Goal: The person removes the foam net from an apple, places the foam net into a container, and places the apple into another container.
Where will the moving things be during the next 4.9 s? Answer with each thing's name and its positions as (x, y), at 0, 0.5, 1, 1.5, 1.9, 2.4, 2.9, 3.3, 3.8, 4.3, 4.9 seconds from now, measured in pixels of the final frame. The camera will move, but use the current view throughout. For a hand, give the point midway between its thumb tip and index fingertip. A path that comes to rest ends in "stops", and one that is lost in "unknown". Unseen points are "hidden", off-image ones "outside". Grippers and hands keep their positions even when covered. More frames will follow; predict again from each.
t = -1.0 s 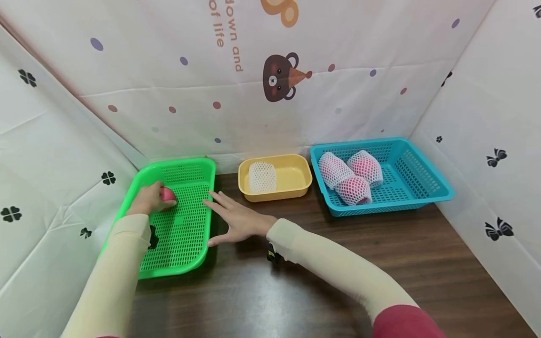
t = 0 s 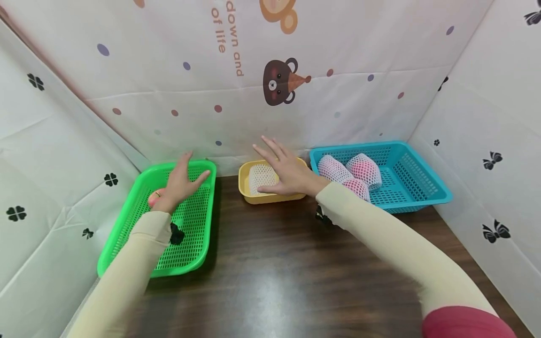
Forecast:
left hand: (199, 162) (230, 161) (255, 162) (275, 164) (289, 170) (294, 175) (313, 184) (329, 190) (334, 196) stops
right hand: (257, 168) (283, 155) (305, 148) (327, 145) (337, 147) (344, 153) (350, 161) (357, 167) (359, 167) (368, 169) (369, 170)

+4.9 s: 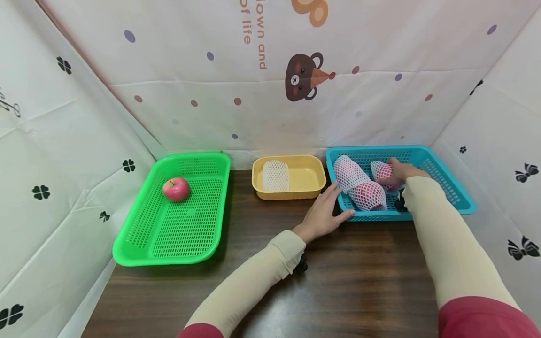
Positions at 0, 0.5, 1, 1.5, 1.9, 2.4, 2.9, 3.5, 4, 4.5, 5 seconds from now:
pinkish-red apple: (386, 175) (387, 174) (387, 175) (392, 171) (393, 163) (392, 161) (388, 157) (375, 155) (363, 160) (349, 167) (334, 175)
white foam net: (384, 174) (384, 174) (385, 174) (390, 171) (391, 162) (389, 159) (385, 155) (372, 154) (361, 158) (346, 166) (331, 174)
left hand: (351, 199) (351, 200) (350, 199) (348, 197) (338, 192) (319, 188) (302, 185) (290, 186) (284, 190) (278, 192) (274, 195)
right hand: (388, 173) (388, 173) (388, 173) (394, 167) (399, 162) (395, 166) (393, 158) (379, 156) (364, 158) (351, 165) (336, 172)

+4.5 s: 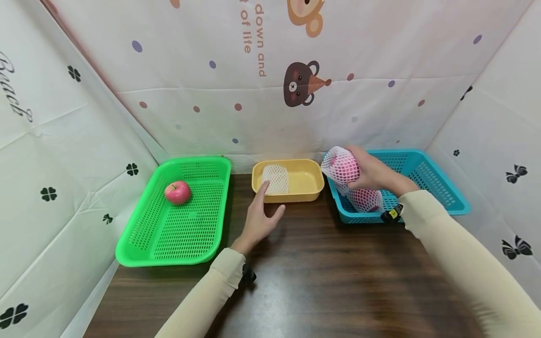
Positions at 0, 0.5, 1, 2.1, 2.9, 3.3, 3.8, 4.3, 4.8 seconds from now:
pinkish-red apple: (343, 167) (330, 175) (314, 183) (291, 198) (282, 213) (279, 217) stops
white foam net: (340, 165) (327, 173) (311, 181) (288, 197) (278, 212) (275, 215) stops
left hand: (277, 194) (273, 196) (267, 198) (259, 204) (255, 207) stops
right hand: (347, 167) (333, 174) (316, 182) (294, 199) (285, 214) stops

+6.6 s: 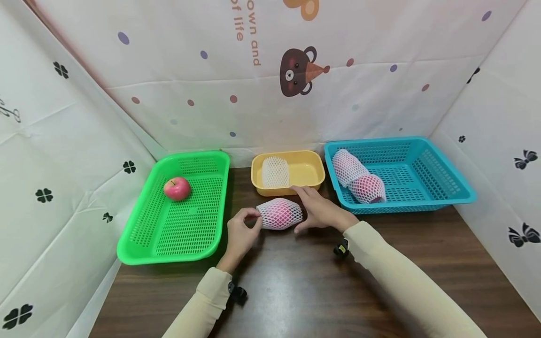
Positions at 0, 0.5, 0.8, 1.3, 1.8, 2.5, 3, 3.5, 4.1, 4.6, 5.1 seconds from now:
pinkish-red apple: (281, 214) (282, 214) (280, 215) (279, 214) (277, 214) (276, 215) (274, 214) (270, 214) (263, 214) (260, 215) (256, 218)
white foam net: (279, 214) (281, 214) (284, 215) (288, 215) (290, 215) (289, 216) (288, 216) (280, 213) (281, 204) (282, 200) (285, 187)
left hand: (261, 218) (269, 216) (275, 216) (281, 216) (281, 213) (279, 217) (277, 218) (273, 217) (269, 213) (266, 215) (260, 218)
right hand: (293, 209) (296, 209) (298, 209) (301, 211) (304, 211) (294, 215) (290, 217) (291, 211) (297, 200) (295, 193) (291, 181)

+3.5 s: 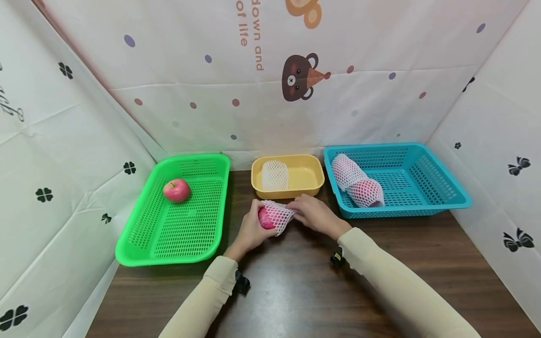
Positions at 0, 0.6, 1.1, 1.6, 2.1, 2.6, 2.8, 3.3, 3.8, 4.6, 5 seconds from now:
pinkish-red apple: (270, 217) (263, 216) (260, 218) (256, 220) stops
white foam net: (280, 216) (282, 207) (283, 203) (285, 190) (284, 167) (292, 162) (293, 163) (292, 167) (294, 168) (300, 169) (302, 171)
left hand: (273, 219) (269, 215) (266, 217) (260, 220) stops
right hand: (291, 214) (297, 203) (295, 196) (292, 184) (294, 164) (303, 158) (302, 160) (301, 165) (297, 180) (292, 173) (294, 174)

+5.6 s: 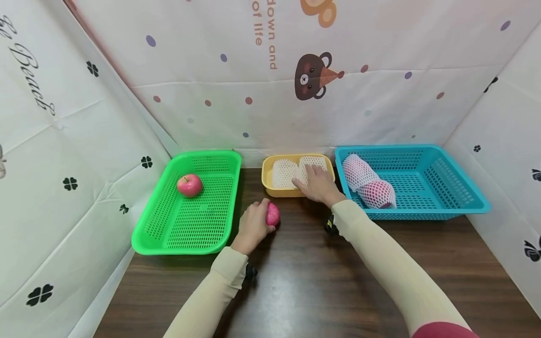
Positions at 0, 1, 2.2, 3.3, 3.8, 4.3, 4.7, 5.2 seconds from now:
pinkish-red apple: (268, 214) (263, 196) (240, 181) (217, 172) (212, 170) (213, 173) (214, 176) (218, 182)
left hand: (273, 218) (269, 198) (244, 182) (220, 171) (215, 170) (215, 172) (217, 176) (220, 181)
right hand: (302, 173) (284, 192) (263, 198) (239, 204) (230, 208) (226, 211) stops

